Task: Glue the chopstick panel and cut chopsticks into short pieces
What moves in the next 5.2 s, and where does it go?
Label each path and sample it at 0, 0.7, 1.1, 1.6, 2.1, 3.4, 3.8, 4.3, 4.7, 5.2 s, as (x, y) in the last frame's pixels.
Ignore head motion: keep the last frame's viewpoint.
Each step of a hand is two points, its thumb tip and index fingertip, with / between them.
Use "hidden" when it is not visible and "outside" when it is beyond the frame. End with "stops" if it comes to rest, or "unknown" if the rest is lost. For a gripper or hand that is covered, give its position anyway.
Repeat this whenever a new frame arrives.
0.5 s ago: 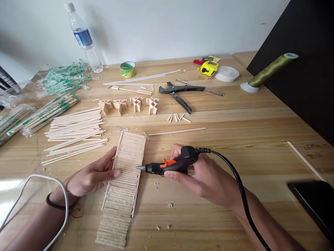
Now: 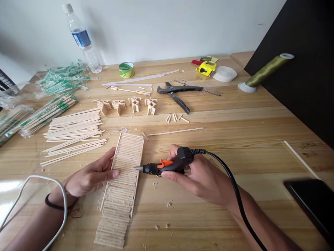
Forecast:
black glue gun with orange trigger: (169, 165) (168, 161) (170, 156) (171, 159) (170, 157) (168, 161) (172, 161) (170, 163) stops
left hand: (120, 172)/(133, 147) (119, 169)/(128, 144) (119, 168)/(129, 143) (119, 170)/(130, 146) (119, 170)/(130, 146) (120, 171)/(130, 146) (118, 166)/(125, 143) (119, 170)/(128, 144) stops
right hand: (165, 170)/(179, 171) (163, 166)/(168, 168) (165, 159)/(173, 166) (165, 164)/(174, 167) (165, 160)/(178, 166) (164, 165)/(174, 170) (165, 164)/(179, 171) (164, 167)/(179, 175) stops

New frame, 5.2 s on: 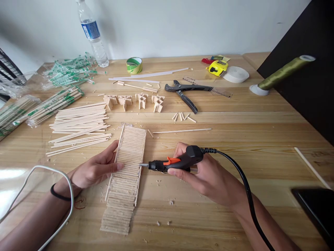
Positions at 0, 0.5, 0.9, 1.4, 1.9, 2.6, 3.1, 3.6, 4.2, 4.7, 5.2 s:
black glue gun with orange trigger: (176, 162) (174, 163) (172, 166) (173, 165) (171, 167) (173, 165) (172, 167) (172, 163) (171, 169) (171, 172) (168, 172)
right hand: (171, 166)/(187, 173) (169, 167)/(180, 170) (169, 169)/(178, 172) (169, 170)/(180, 176) (168, 172)/(178, 177) (168, 169)/(170, 170) (168, 171)/(169, 170) (168, 168)/(168, 166) (168, 174)/(173, 173) (168, 178)/(171, 174) (166, 176)/(166, 171)

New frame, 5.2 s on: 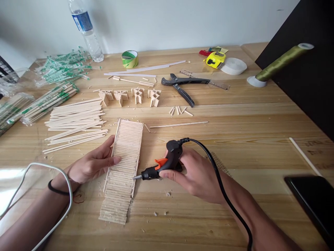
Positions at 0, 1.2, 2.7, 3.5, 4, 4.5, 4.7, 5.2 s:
black glue gun with orange trigger: (164, 165) (162, 166) (161, 169) (166, 157) (179, 144) (200, 128) (197, 130) (193, 131)
chopstick panel: (123, 167) (123, 168) (124, 167) (123, 169) (124, 168) (118, 180) (120, 205) (147, 192)
left hand: (121, 159)/(129, 133) (122, 160)/(132, 137) (122, 160)/(132, 137) (122, 160)/(130, 135) (121, 163)/(131, 137) (122, 165)/(133, 154) (129, 189)/(141, 187) (160, 190)/(147, 180)
right hand: (162, 169)/(162, 164) (159, 171)/(161, 166) (158, 174)/(162, 172) (160, 161)/(161, 161) (168, 147)/(172, 146) (187, 130)/(190, 130) (186, 132)/(187, 133) (183, 131)/(184, 133)

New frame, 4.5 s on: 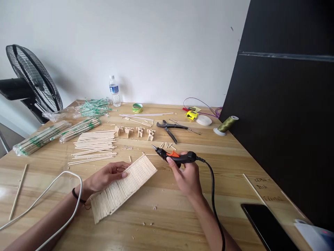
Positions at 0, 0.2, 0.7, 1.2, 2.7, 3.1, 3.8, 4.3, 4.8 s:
black glue gun with orange trigger: (176, 158) (175, 158) (173, 159) (176, 157) (162, 163) (163, 165) (168, 171) stops
chopstick panel: (124, 187) (124, 201) (141, 204) (146, 186) (137, 184) (137, 187) stops
left hand: (128, 175)/(135, 170) (132, 190)/(138, 193) (151, 203)/(142, 194) (155, 190)/(157, 178) (135, 162)/(138, 152) (134, 162)/(141, 156) (136, 162)/(141, 156) (141, 161)/(141, 155) (139, 161)/(142, 156)
right hand: (169, 157)/(172, 158) (168, 159)/(170, 160) (167, 158)/(169, 160) (170, 156)/(171, 157) (154, 158)/(163, 167) (156, 170)/(164, 165) (164, 172)/(167, 172) stops

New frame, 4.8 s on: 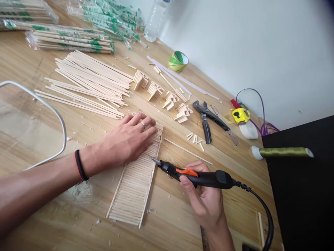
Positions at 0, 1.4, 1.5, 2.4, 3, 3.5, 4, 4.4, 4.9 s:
single wooden chopstick: hidden hidden hidden (75, 105) (75, 105) (75, 105) (69, 114) (63, 128) (64, 131)
left hand: (152, 140)/(157, 133) (145, 143)/(152, 132) (146, 145)/(153, 132) (148, 148)/(139, 139) (148, 148)/(137, 140) (147, 148)/(138, 139) (148, 132)/(141, 137) (147, 133)/(145, 134) (150, 134)/(144, 136)

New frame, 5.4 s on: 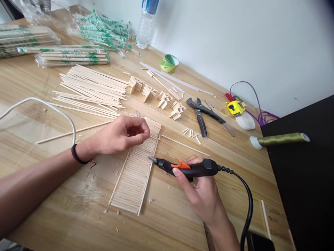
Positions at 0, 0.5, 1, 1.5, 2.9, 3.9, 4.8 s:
left hand: (149, 138)/(143, 141) (142, 135)/(135, 137) (144, 133)/(138, 137) (143, 130)/(138, 138) (145, 136)/(139, 140) (143, 131)/(141, 131) (148, 129)/(140, 135)

